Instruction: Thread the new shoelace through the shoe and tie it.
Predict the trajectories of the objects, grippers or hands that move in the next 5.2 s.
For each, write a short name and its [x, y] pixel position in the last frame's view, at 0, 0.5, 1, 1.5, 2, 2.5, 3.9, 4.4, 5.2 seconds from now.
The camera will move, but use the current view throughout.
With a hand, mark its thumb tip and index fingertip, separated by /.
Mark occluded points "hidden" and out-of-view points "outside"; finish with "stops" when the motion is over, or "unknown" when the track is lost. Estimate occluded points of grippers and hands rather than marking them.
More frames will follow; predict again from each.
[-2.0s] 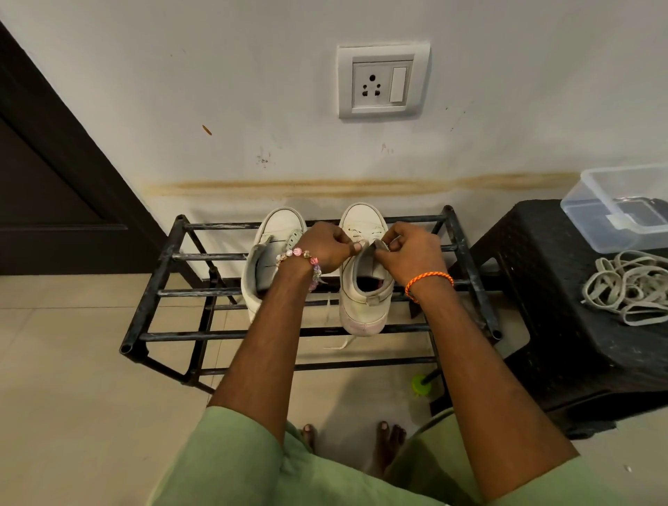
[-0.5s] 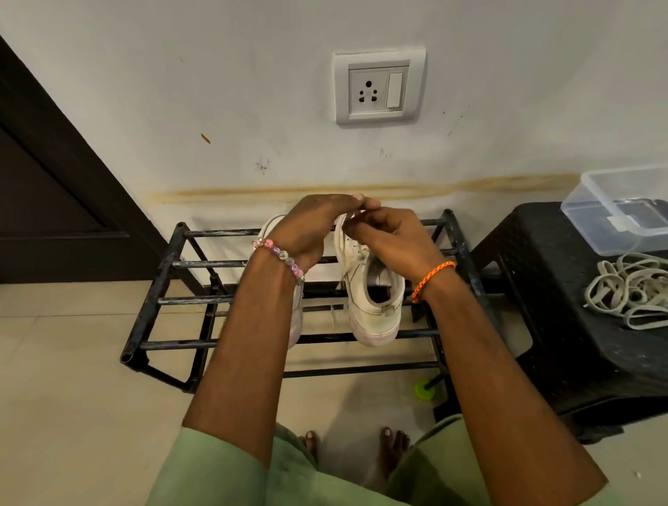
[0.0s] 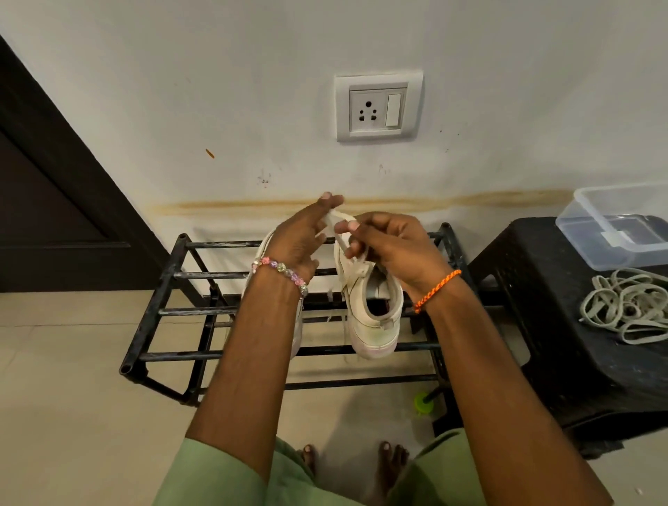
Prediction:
white flat shoelace: [345, 236] [365, 249] [358, 223] [366, 244] [387, 245] [384, 267] [389, 261] [392, 257] [394, 263]
left hand: [337, 196]/[350, 203] [349, 205]/[312, 195] [306, 194]/[319, 218] [302, 213]/[276, 199] [385, 242]/[386, 251] [377, 261]/[382, 259] [389, 256]/[387, 258] [383, 255]/[385, 255] [394, 273]/[382, 265]
right hand: [348, 225]/[337, 230] [380, 224]/[375, 219] [399, 228]/[397, 228] [409, 243]/[403, 238] [393, 234]/[394, 243] [384, 272]/[385, 265] [384, 260]/[383, 262] [402, 247]/[396, 251] [396, 256]/[393, 265]

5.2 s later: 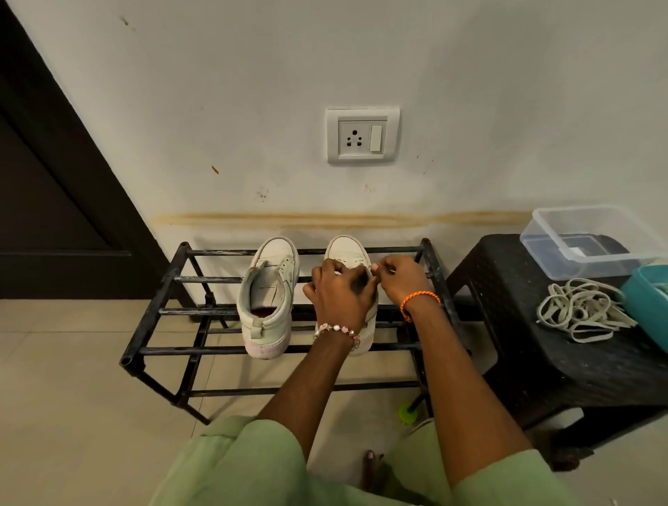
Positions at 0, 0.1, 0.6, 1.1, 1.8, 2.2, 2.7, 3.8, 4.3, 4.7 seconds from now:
white flat shoelace: [374, 269] [376, 267] [395, 234] [369, 268] [377, 277] [375, 278] [378, 275] [361, 268] [363, 186] [386, 65]
left hand: [373, 277]/[363, 270] [374, 277]/[363, 268] [374, 280]/[344, 260] [372, 280]/[335, 262] [355, 281]/[348, 281] [354, 281]/[348, 278] [339, 273]/[339, 277] [333, 260]/[338, 269] [339, 124]/[365, 130] outside
right hand: [375, 263]/[373, 271] [376, 260]/[373, 268] [407, 167]/[417, 182] [369, 260]/[368, 279] [365, 242]/[378, 251] [373, 252]/[377, 262] [390, 283]/[396, 291] [379, 251]/[382, 262] [394, 124]/[389, 146] outside

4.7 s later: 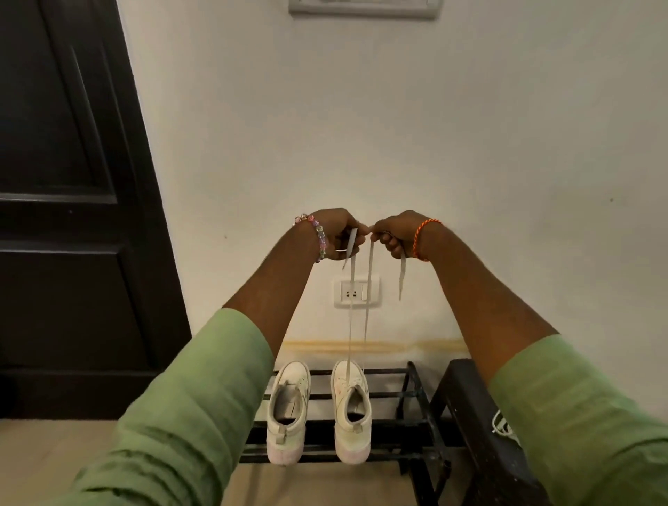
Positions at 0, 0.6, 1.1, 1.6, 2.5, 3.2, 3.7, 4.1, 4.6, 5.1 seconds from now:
white flat shoelace: [360, 282] [367, 260] [365, 254] [365, 255] [367, 256] [358, 257] [357, 264] [356, 299] [352, 339] [354, 380]
left hand: [354, 229]/[366, 233] [363, 178]/[378, 191] [366, 188]/[387, 189] [361, 194]/[381, 193] [367, 179]/[363, 181] [362, 182]/[365, 190] [322, 195]/[335, 202] [350, 252]/[338, 253] [260, 310]/[255, 322] [289, 368]/[279, 348]
right hand: [372, 232]/[374, 241] [382, 186]/[381, 188] [366, 169]/[371, 166] [382, 174]/[378, 176] [374, 181]/[375, 185] [367, 183]/[368, 185] [388, 200]/[389, 191] [377, 249]/[375, 248] [432, 319]/[440, 324] [410, 376]/[415, 378]

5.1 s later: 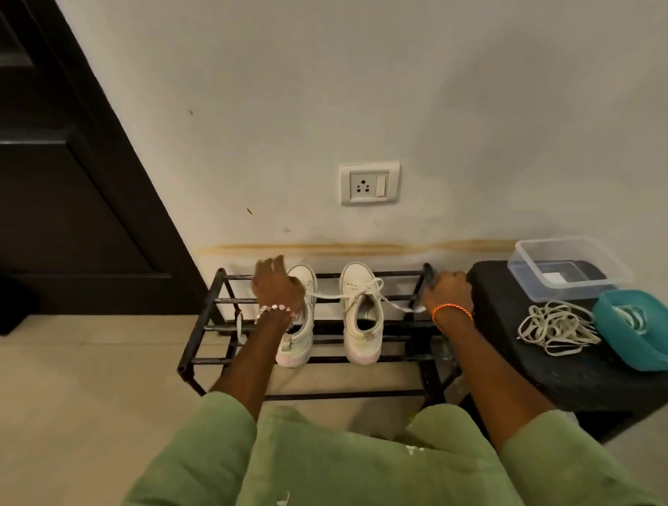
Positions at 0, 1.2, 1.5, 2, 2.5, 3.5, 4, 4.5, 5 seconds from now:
left hand: [290, 278]/[278, 256] [327, 276]/[317, 261] [361, 283]/[351, 289] [348, 289]/[350, 297] [347, 268]/[352, 277] [361, 280]/[362, 277] [354, 280]/[360, 272] [356, 278]/[355, 288] [356, 281]/[355, 284]
right hand: [429, 286]/[435, 287] [419, 294]/[433, 292] [362, 292]/[362, 289] [374, 294]/[379, 296] [386, 273]/[385, 280] [363, 281]/[363, 267] [364, 275]/[363, 275] [369, 270]/[366, 277] [355, 282]/[359, 292]

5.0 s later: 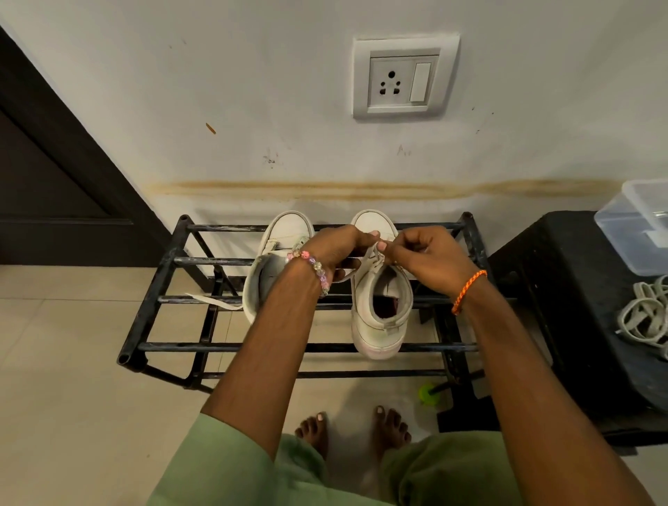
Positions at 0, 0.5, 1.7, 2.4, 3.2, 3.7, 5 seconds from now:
white flat shoelace: [376, 252] [387, 258] [385, 258] [389, 260] [387, 268] [384, 260] [382, 255]
left hand: [376, 240]/[373, 244] [381, 226]/[374, 227] [364, 228]/[346, 247] [382, 205]/[401, 210] [381, 256]/[367, 272] [365, 225]/[374, 238] [380, 247]/[382, 236]
right hand: [376, 243]/[382, 259] [398, 280]/[406, 296] [419, 267]/[398, 249] [412, 242]/[404, 251] [399, 260]/[396, 264] [405, 231]/[399, 238] [384, 250]/[376, 237]

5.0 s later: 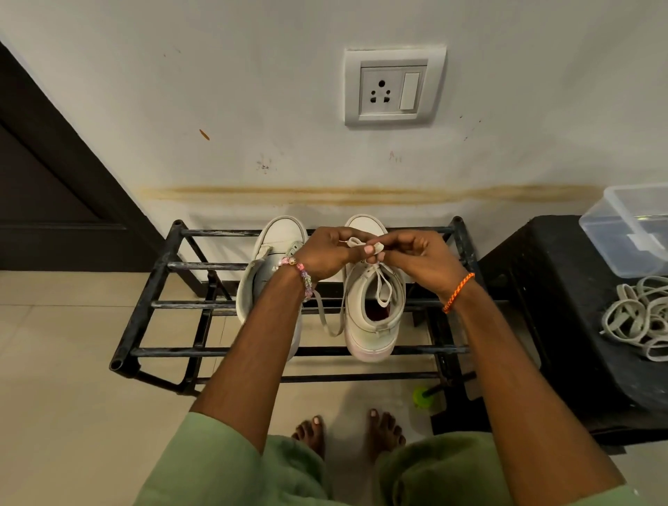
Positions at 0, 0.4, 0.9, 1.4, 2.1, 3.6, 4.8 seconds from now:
left hand: [372, 251]/[374, 240] [371, 249]/[372, 241] [365, 250]/[377, 240] [368, 251]/[368, 257] [368, 257]/[367, 258] [355, 255]/[364, 256] [365, 199]/[375, 216]
right hand: [376, 253]/[368, 241] [378, 241]/[376, 241] [380, 240]/[374, 246] [376, 242]/[375, 244] [372, 251]/[380, 253] [405, 269]/[408, 270] [413, 226]/[416, 223]

